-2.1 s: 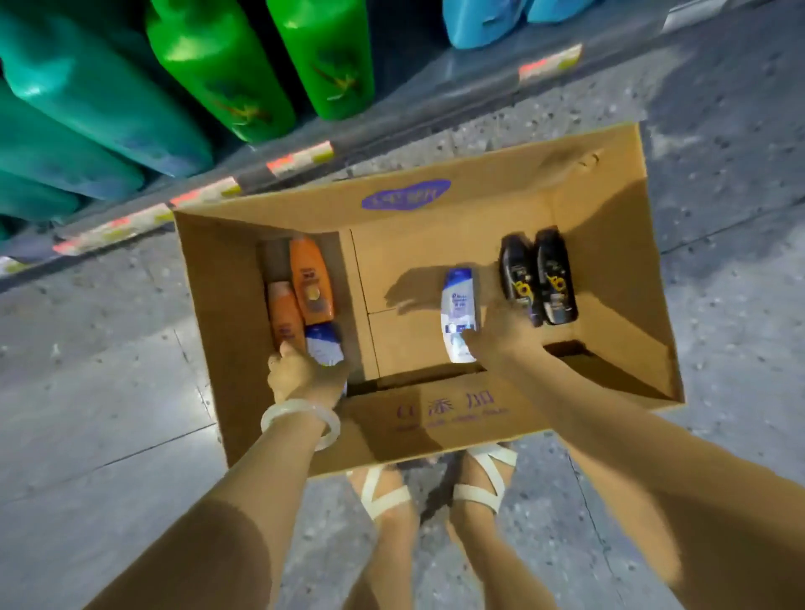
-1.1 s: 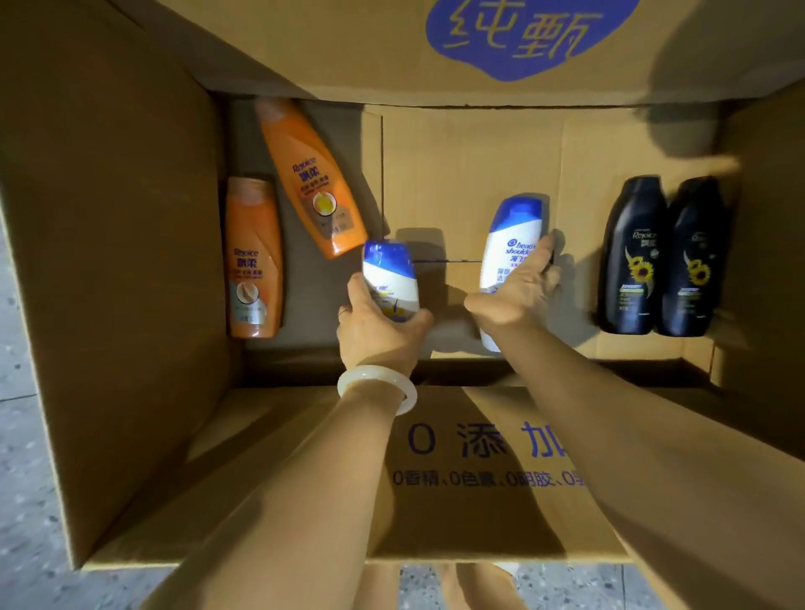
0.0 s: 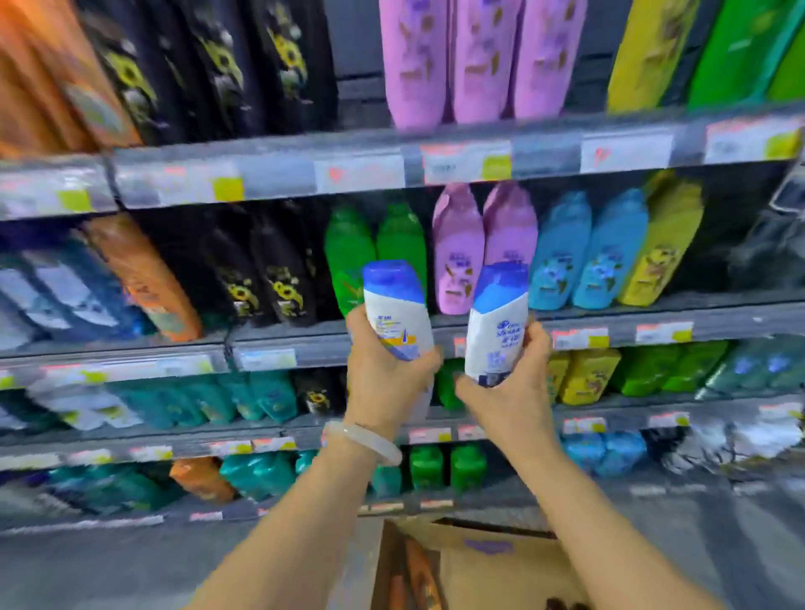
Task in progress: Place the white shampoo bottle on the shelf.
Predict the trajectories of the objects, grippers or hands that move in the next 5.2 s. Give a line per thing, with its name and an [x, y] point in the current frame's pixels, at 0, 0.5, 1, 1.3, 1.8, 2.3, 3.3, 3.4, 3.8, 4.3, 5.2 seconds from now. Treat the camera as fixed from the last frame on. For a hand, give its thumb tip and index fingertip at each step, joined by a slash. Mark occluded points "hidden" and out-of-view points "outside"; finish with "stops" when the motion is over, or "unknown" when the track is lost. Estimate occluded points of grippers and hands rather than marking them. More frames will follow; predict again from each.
white shampoo bottle with blue label: [496, 330] [62, 138] outside outside outside outside outside stops
white shampoo bottle with lemon label: [400, 327] [25, 241] outside outside outside outside outside outside outside outside outside
left hand: [439, 351]/[393, 314] [68, 255]/outside outside outside outside outside outside outside outside outside outside
right hand: [450, 379]/[503, 323] [133, 263]/[185, 152] outside outside outside outside outside outside outside outside outside

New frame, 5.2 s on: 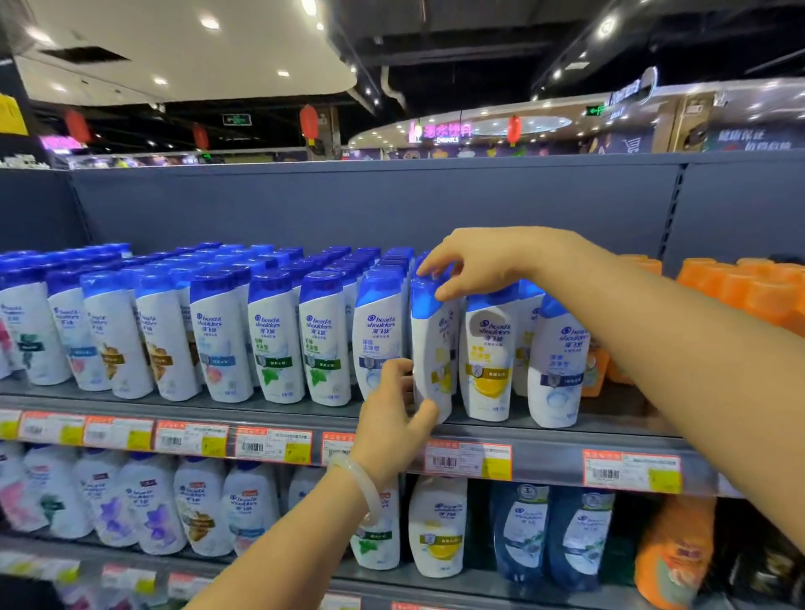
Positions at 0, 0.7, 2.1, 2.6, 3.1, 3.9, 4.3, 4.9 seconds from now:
white shampoo bottle with blue label: [557, 362] [557, 362] [596, 348] [610, 361] [593, 349] [467, 350] [362, 352] [368, 352]
left hand: [435, 400]/[423, 372] [436, 396]/[416, 374] [583, 398]/[549, 369] [569, 402]/[563, 385] [567, 395]/[536, 357] [476, 392]/[436, 366] [381, 389]/[349, 359] [387, 386]/[361, 360]
right hand: [432, 295]/[419, 277] [420, 298]/[439, 280] [561, 300]/[548, 277] [537, 294]/[573, 279] [561, 307]/[544, 275] [465, 306]/[435, 261] [354, 318]/[340, 272] [363, 311]/[353, 266]

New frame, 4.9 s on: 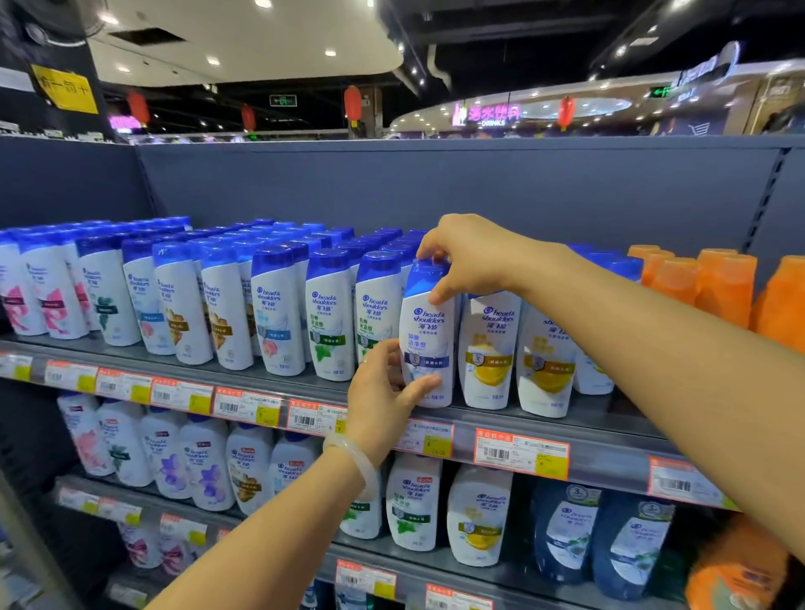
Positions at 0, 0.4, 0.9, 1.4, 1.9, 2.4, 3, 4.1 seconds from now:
white shampoo bottle with blue label: [428, 336] [438, 344] [438, 344] [438, 344] [438, 344] [438, 344] [440, 336] [489, 336]
white shampoo bottle with lemon label: [489, 346] [489, 346] [493, 339] [491, 339] [519, 337] [554, 342] [562, 338] [551, 347]
white shampoo bottle with lemon label: [548, 355] [548, 355] [551, 342] [618, 345] [628, 342] [627, 342] [624, 355] [624, 355]
left hand: [441, 372]/[415, 344] [457, 373]/[431, 346] [524, 277]/[505, 235] [519, 290]/[505, 259] [548, 279]/[534, 255] [590, 282]/[578, 253] [463, 250]/[445, 250] [500, 271]/[499, 253]
right hand: [423, 294]/[413, 247] [511, 260]/[517, 240] [550, 306]/[547, 263] [625, 301]/[617, 262] [638, 306]/[631, 253] [634, 311]/[627, 256] [548, 248]/[541, 240] [495, 280]/[501, 265]

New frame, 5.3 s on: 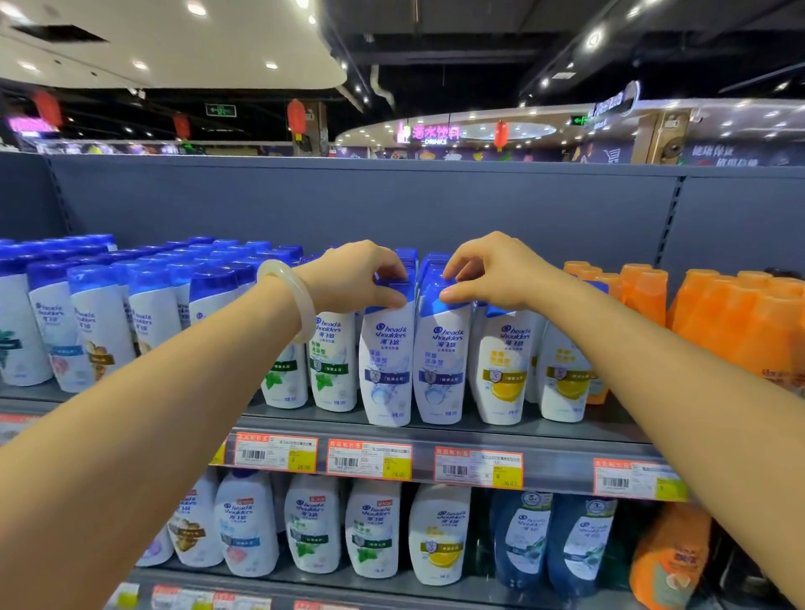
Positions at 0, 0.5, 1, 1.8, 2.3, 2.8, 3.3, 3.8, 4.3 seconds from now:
white shampoo bottle with blue label: [386, 356] [388, 354] [389, 356] [389, 352] [391, 372] stops
white shampoo bottle with green mint label: [332, 352] [332, 352] [329, 348] [329, 352] [334, 385] hidden hidden hidden hidden
left hand: [406, 297]/[405, 278] [409, 300]/[407, 269] [347, 298]/[344, 278] [350, 298]/[347, 262] [473, 300]/[460, 263] [492, 303]/[474, 277] [519, 311]/[498, 279] [530, 296]/[511, 276] [533, 297]/[516, 279]
right hand: [437, 297]/[441, 281] [432, 291]/[442, 278] [365, 294]/[373, 278] [371, 269]/[383, 262] [496, 312]/[495, 282] [492, 303]/[489, 284] [499, 285]/[504, 274] [571, 305]/[573, 278] [571, 303]/[562, 284]

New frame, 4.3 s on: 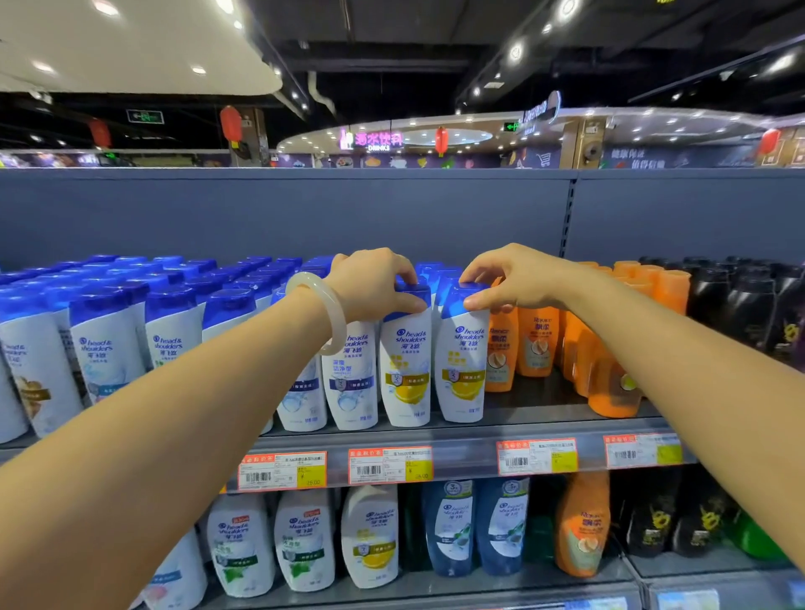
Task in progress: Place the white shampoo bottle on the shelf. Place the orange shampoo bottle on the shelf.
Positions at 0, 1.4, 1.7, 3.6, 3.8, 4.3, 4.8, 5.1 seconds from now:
white shampoo bottle with lemon label: [406, 358] hidden hidden hidden hidden hidden hidden [372, 355]
left hand: [428, 296]/[415, 280] outside outside outside outside outside outside outside
right hand: [463, 300]/[458, 282] outside outside outside outside outside outside outside

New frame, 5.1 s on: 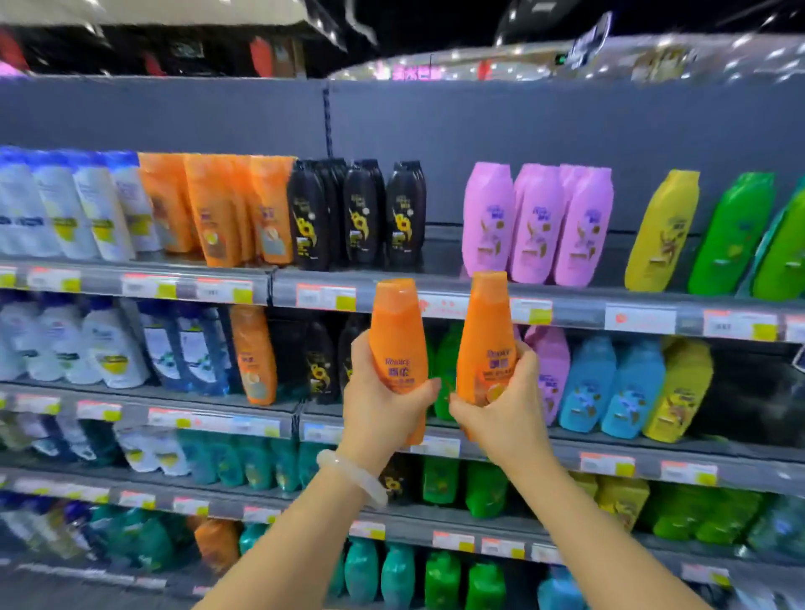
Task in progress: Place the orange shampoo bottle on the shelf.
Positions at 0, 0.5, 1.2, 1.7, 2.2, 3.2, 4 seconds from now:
orange shampoo bottle with coconut label: [399, 352] [128, 278] [110, 208] [142, 189] [165, 208] [135, 197] [141, 201]
orange shampoo bottle with yellow emblem: [485, 348] [195, 265] [191, 205] [206, 184] [203, 188] [225, 201] [206, 197]
left hand: [440, 380]/[394, 334] [171, 302]/[120, 255] [143, 226]/[97, 203] [169, 199]/[131, 178] [188, 223]/[155, 200] [181, 236]/[159, 204] [135, 137]/[147, 128]
right hand: [446, 397]/[492, 346] [177, 319]/[232, 269] [170, 241]/[217, 203] [206, 224]/[251, 191] [227, 233]/[271, 198] [234, 240]/[284, 208] [229, 163]/[246, 148]

